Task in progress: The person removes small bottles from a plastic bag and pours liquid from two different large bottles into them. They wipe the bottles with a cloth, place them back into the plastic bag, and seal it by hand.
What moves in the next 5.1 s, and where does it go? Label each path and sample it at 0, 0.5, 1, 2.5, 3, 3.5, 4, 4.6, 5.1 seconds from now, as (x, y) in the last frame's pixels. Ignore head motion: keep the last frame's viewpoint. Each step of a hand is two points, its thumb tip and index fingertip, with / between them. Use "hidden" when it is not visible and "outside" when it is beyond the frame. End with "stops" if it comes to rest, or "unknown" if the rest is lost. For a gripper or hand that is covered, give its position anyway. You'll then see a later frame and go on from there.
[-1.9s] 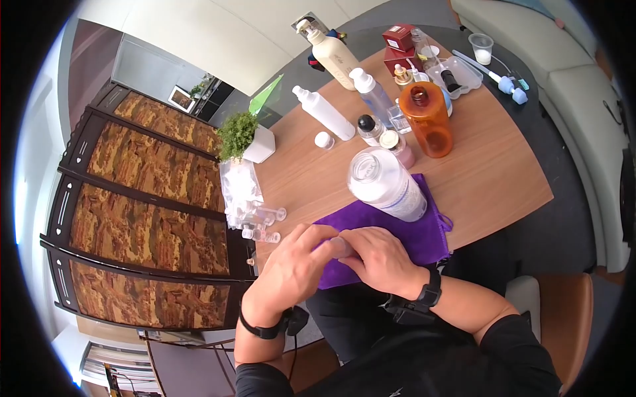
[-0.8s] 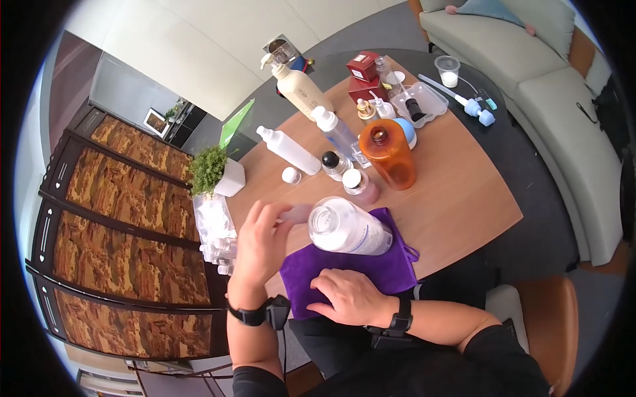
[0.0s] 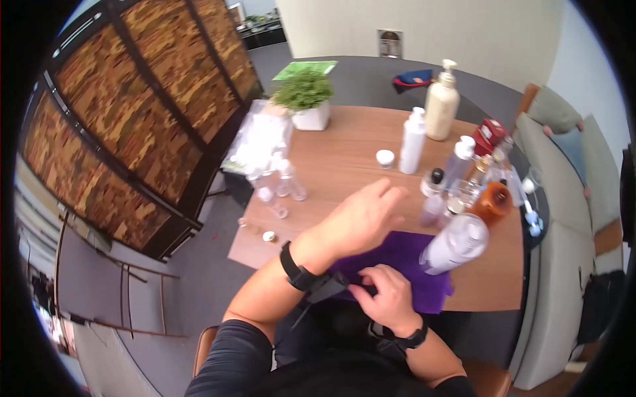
small clear bottle: (273, 203) (274, 207) (340, 248) (368, 266) (377, 266) (382, 269) stops
large clear bottle with white label: (453, 245) (453, 245) (453, 245) (453, 245) (453, 245) (447, 247) (427, 270) (407, 268) (404, 267)
left hand: (395, 220)/(405, 195) (268, 204)/(260, 185) (332, 252)/(334, 235) (369, 273)/(366, 249) (367, 275)/(364, 254) stops
right hand: (352, 287)/(363, 276) (353, 285)/(362, 274) (355, 283)/(368, 253) (366, 294)/(403, 270) (413, 301)/(430, 293) (441, 243)/(475, 216) (409, 287)/(432, 243) (403, 290)/(402, 248) (401, 289)/(400, 248)

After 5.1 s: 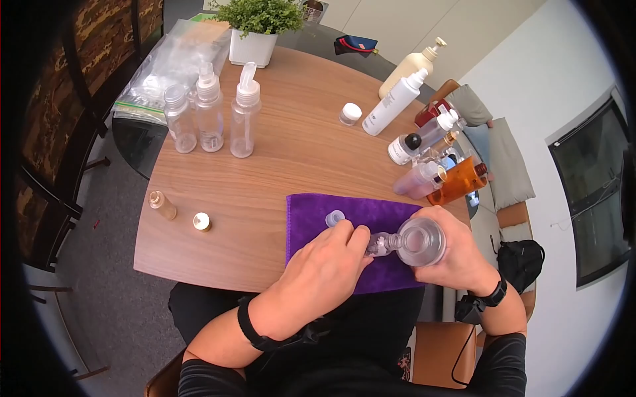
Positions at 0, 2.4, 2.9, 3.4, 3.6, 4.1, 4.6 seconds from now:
right hand: (415, 267)/(414, 219) (428, 261)/(424, 215) stops

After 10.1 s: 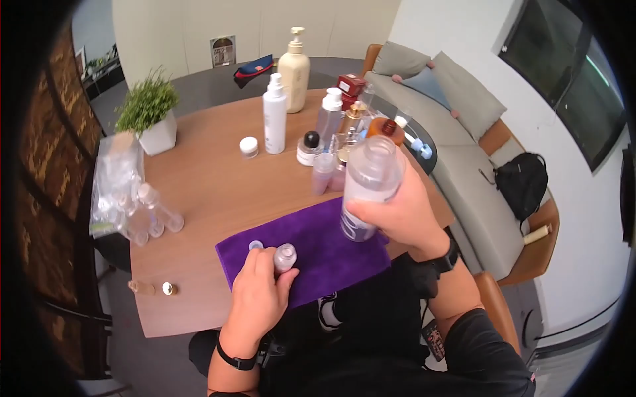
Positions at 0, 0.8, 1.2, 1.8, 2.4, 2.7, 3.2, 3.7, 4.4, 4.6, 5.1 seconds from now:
small clear bottle: (283, 259) (267, 259) (286, 260) (300, 269) (302, 274) (292, 274) (291, 274) (297, 272) (289, 186) (301, 182) (305, 180)
small translucent cap: (255, 246) (255, 246) (255, 246) (258, 248) (307, 266) (311, 265) (300, 267) (302, 266) (286, 176) (300, 170) (307, 164)
left hand: (293, 272)/(278, 255) (287, 269)/(273, 264) (305, 274)/(287, 262) (263, 256)/(254, 238) (304, 281)/(310, 260) (312, 279)/(322, 250) (301, 285)/(299, 253) (311, 279)/(313, 254) (297, 190)/(286, 164) (305, 180)/(297, 162) (286, 218)/(273, 180)
right hand: (347, 208)/(355, 156) (356, 242)/(391, 201) (341, 293)/(345, 269) (293, 280)/(300, 256) (298, 282)/(305, 258) (297, 284)/(302, 259) (296, 284)/(302, 259) (296, 282)/(301, 259) (326, 277)/(332, 249) (326, 275)/(330, 259) (326, 277)/(328, 263)

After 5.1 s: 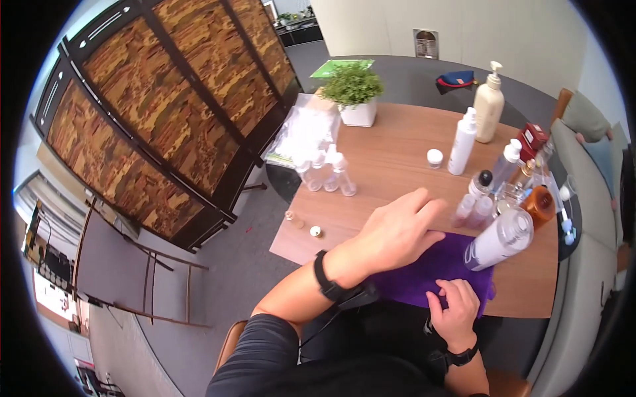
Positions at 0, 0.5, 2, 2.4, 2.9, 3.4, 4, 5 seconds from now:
large clear bottle with white label: (498, 240) (498, 240) (498, 240) (496, 241) (481, 268) (453, 269) (442, 271) (443, 270)
tiny amber glass vial: (294, 219) hidden (403, 257) (404, 258) (406, 258) (409, 263) stops
left hand: (432, 233)/(438, 202) (338, 173)/(335, 141) (406, 267)/(405, 253) (407, 269)/(405, 256) (407, 269)/(405, 252) (407, 273)/(405, 258) (406, 274)/(405, 259) (406, 274)/(401, 262)
right hand: (430, 294)/(439, 284) (429, 291)/(438, 284) (483, 286)/(515, 266) (485, 246)/(523, 213) (452, 282)/(486, 239) (438, 289)/(448, 246) (441, 290)/(438, 251) (445, 289)/(439, 249)

